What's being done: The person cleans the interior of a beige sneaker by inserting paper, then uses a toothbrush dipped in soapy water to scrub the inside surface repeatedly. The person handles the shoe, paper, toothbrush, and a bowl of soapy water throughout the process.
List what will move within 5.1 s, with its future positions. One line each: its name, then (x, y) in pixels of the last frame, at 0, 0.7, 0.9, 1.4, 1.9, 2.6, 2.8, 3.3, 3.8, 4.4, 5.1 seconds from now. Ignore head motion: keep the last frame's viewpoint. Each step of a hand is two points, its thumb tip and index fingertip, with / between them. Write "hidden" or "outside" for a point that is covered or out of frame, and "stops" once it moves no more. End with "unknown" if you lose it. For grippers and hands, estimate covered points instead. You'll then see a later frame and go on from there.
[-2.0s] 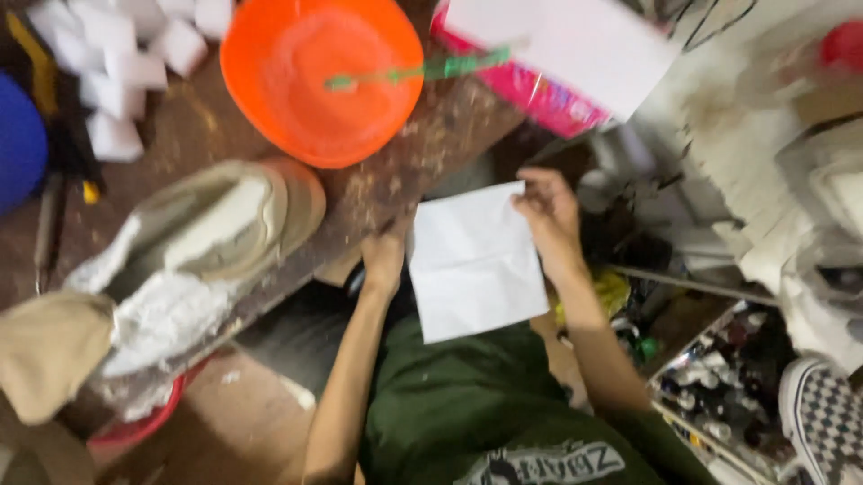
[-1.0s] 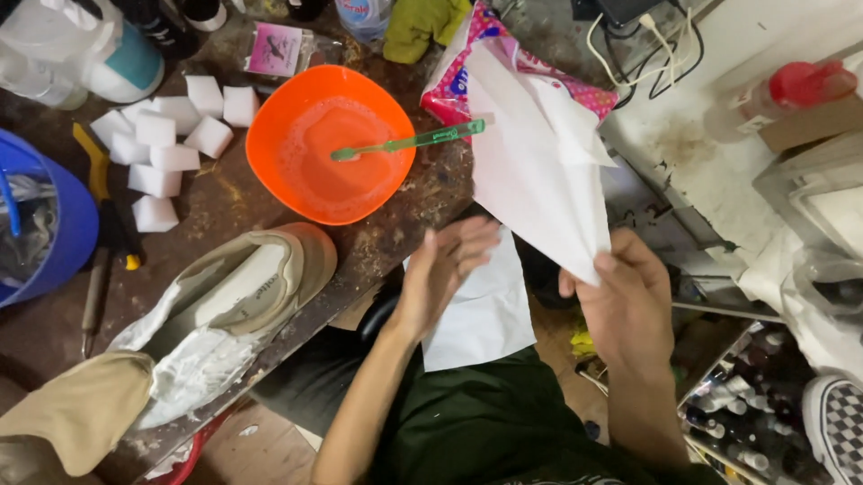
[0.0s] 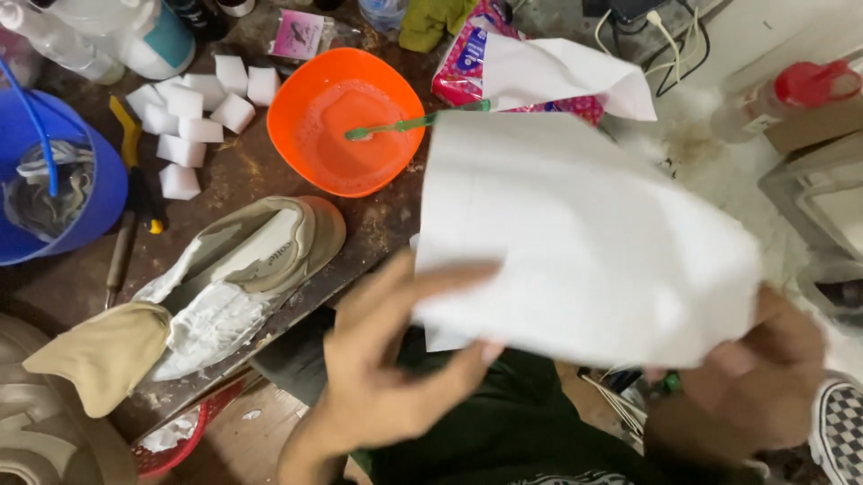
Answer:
white tissue sheet: (442, 337) (442, 337) (442, 337) (442, 337) (442, 337) (472, 240) (467, 220) (465, 230) (467, 261) (433, 296) (209, 440)
white tissue sheet: (580, 240) (506, 403) (501, 403) (482, 328) (474, 301) (473, 271) (472, 265) (470, 267) (475, 281) (465, 297) (360, 346)
left hand: (494, 337)/(482, 270) outside/(487, 444) (456, 453)/(476, 407) (429, 301)/(436, 285) (430, 279)/(430, 279) (432, 242)/(413, 214) (430, 231)/(413, 208) (439, 271)/(412, 259) (429, 283)/(400, 262) (424, 322)/(412, 290) (352, 366)/(341, 365)
right hand: (704, 354)/(730, 294) (594, 447)/(602, 433) (570, 420)/(563, 341) (525, 303)/(522, 271) (546, 281)/(536, 241) (516, 231)/(530, 213) (516, 227)/(528, 210) (509, 254)/(515, 239) (517, 270)/(524, 248) (513, 298)/(525, 217) (381, 346)/(388, 237)

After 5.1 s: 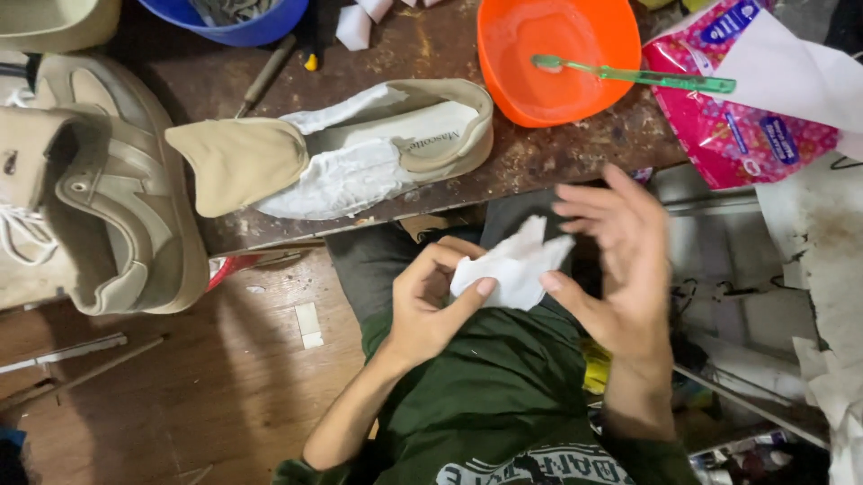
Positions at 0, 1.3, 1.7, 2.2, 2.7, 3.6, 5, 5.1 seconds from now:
white tissue sheet: (512, 267) (482, 171) (450, 171) (448, 160) (429, 119) (406, 81) (407, 139) (406, 142)
white tissue sheet: (512, 267) (482, 171) (450, 171) (449, 160) (429, 120) (406, 81) (407, 139) (406, 142)
left hand: (488, 283)/(474, 277) (437, 281)/(431, 275) (448, 221)/(436, 202) (462, 208)/(440, 180) (485, 205)/(454, 177) (476, 204)/(453, 174) (456, 203)/(449, 181) (454, 204)/(448, 184)
right hand: (545, 276)/(610, 172) (498, 171)/(511, 146) (459, 165)/(468, 149) (449, 158)/(466, 146) (431, 106)/(441, 98) (452, 100)/(485, 82) (424, 163)/(396, 144) (422, 169)/(396, 148)

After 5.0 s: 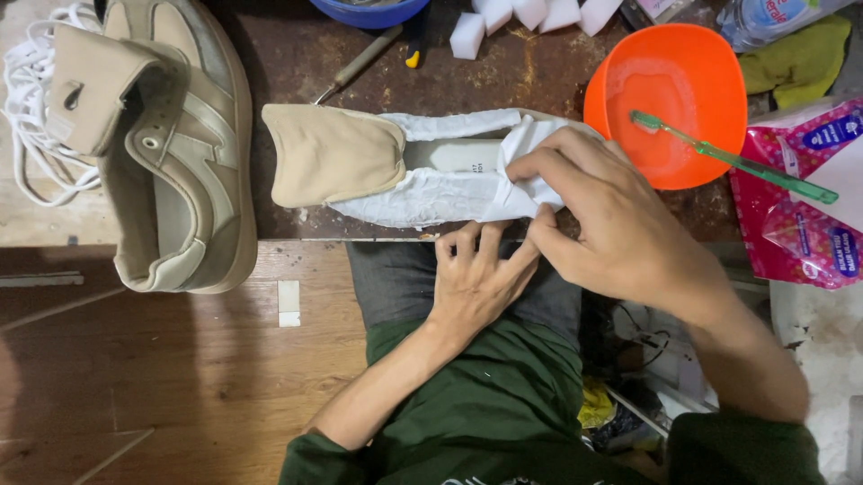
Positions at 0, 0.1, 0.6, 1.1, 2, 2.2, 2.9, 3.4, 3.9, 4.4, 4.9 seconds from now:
white tissue sheet: (523, 175) (521, 178) (528, 196) (523, 200) (508, 188) (509, 194) (504, 192) (496, 192) (552, 189) stops
white tissue sheet: (523, 175) (521, 178) (528, 196) (523, 200) (508, 188) (509, 194) (504, 192) (496, 192) (552, 189) stops
green toothbrush: (732, 159) (732, 159) (732, 159) (732, 159) (732, 159) (732, 159) (732, 159) (732, 159) (734, 145) (732, 123) (726, 123)
left hand: (533, 241)/(537, 221) (530, 242)/(536, 224) (527, 242)/(525, 236) (527, 240)/(526, 230) (539, 246)/(528, 218) (540, 245)/(526, 222) (540, 242)/(520, 231) (538, 264)/(518, 240) (549, 250)/(544, 216) (541, 243)/(538, 220) (545, 248)/(532, 230)
right hand: (543, 208)/(516, 181) (540, 214)/(516, 184) (536, 232)/(510, 185) (499, 230)/(551, 218) (478, 210)/(544, 200) (492, 214)/(553, 190) (498, 217)/(542, 191) (486, 216)/(481, 171) (791, 149)/(804, 125) (776, 128)/(774, 118) (764, 127)/(774, 110)

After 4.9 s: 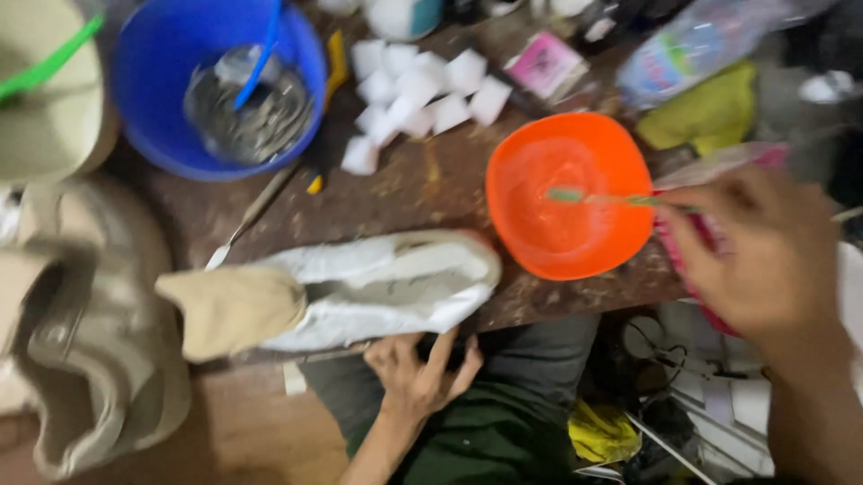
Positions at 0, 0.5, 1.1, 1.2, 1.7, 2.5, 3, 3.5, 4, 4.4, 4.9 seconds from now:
white tissue sheet: (452, 309) (452, 309) (452, 309) (452, 309) (452, 309) (435, 309) (428, 313) (444, 311) (449, 307) stops
white tissue sheet: (452, 309) (452, 309) (452, 309) (452, 309) (452, 309) (435, 309) (428, 313) (444, 311) (449, 307) stops
green toothbrush: (634, 201) (669, 202) (484, 297) (487, 303) (514, 325) (481, 324) (450, 329) (441, 353) (416, 351) (406, 351) (471, 371)
left hand: (474, 340)/(454, 326) (444, 342)/(433, 322) (436, 343)/(422, 322) (437, 341)/(423, 321) (387, 383)/(381, 371) (342, 333)/(344, 301) (345, 356)/(349, 340) (352, 358)/(354, 337) (357, 360)/(364, 324) (366, 364)/(360, 326) (360, 356)/(366, 311)
right hand: (662, 211)/(669, 195) (705, 218)/(709, 195) (509, 309)/(516, 319) (530, 318)/(535, 298) (556, 350)/(533, 309) (528, 280)/(536, 261) (459, 338)/(443, 333) (451, 372)/(436, 359) (431, 354)/(431, 366) (415, 358)/(420, 361) (471, 380)/(470, 378)

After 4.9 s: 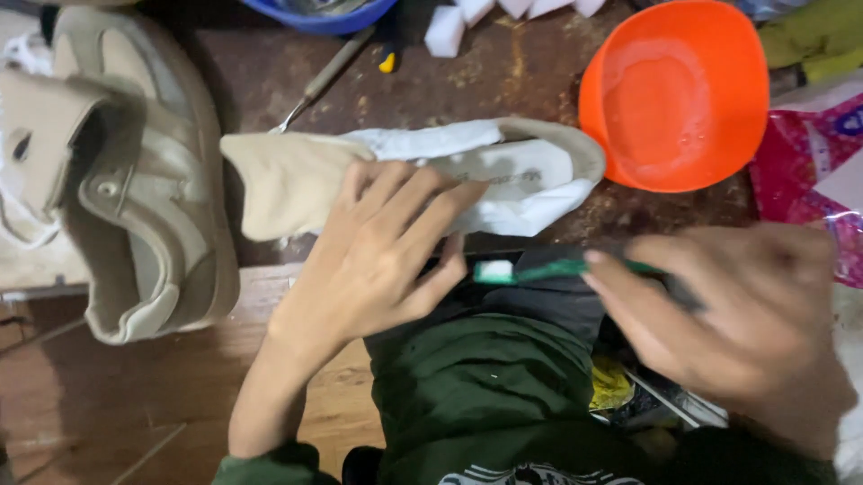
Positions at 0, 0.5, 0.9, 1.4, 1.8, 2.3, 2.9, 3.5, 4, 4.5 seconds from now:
green toothbrush: (573, 268) (730, 136) (726, 137) (725, 137) (717, 135) (705, 157) (739, 156) (685, 192) (687, 173) (664, 173)
left hand: (460, 241)/(472, 191) (513, 236)/(482, 182) (578, 224)/(557, 185) (604, 193)/(613, 162) (572, 208)/(572, 188) (559, 214)/(538, 179) (567, 202)/(549, 168) (581, 186)/(583, 182) (590, 183)/(590, 186) (587, 197)/(592, 181)
right hand: (588, 269)/(593, 265) (759, 143)/(771, 138) (746, 143)/(777, 141) (740, 141)/(774, 144) (733, 136)/(766, 146) (717, 164)/(750, 163) (802, 155)/(802, 119) (692, 199)/(720, 185) (684, 154)/(737, 158) (704, 129)/(716, 161)

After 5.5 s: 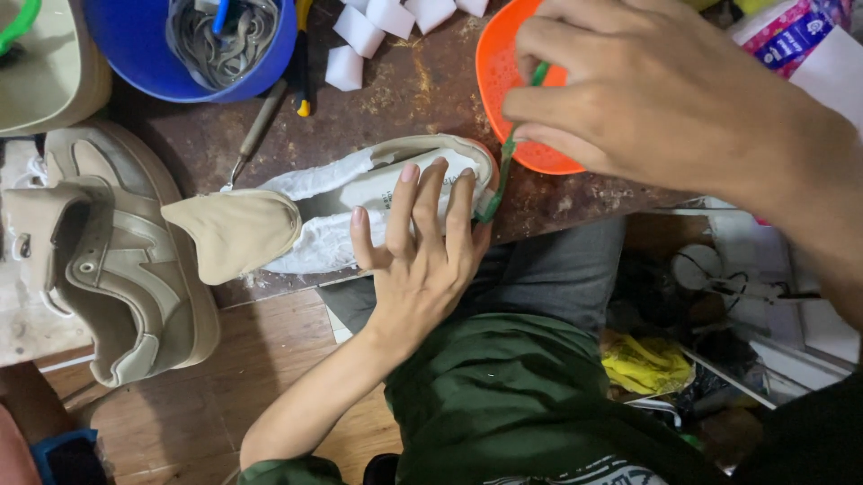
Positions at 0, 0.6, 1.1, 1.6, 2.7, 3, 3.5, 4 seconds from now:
white tissue sheet: (452, 209) (467, 200) (470, 201) (471, 202) (454, 215) stops
white tissue sheet: (452, 209) (467, 200) (470, 201) (471, 202) (454, 215) stops
green toothbrush: (508, 151) (543, 164) (549, 179) (536, 186) (616, 113) (616, 113) hidden hidden
left hand: (480, 209)/(464, 179) (461, 234)/(466, 179) (458, 226)/(464, 181) (474, 233)/(459, 179) (460, 338)/(472, 298) (450, 385)/(481, 302) (434, 361)/(440, 310) (349, 368)/(363, 330)
right hand: (536, 109)/(553, 112) (557, 140)/(575, 139) (563, 183)/(591, 168) (554, 163)/(584, 191) (643, 281)/(657, 265) (543, 309)/(545, 287) (385, 211)/(367, 136) (395, 150)/(390, 166)

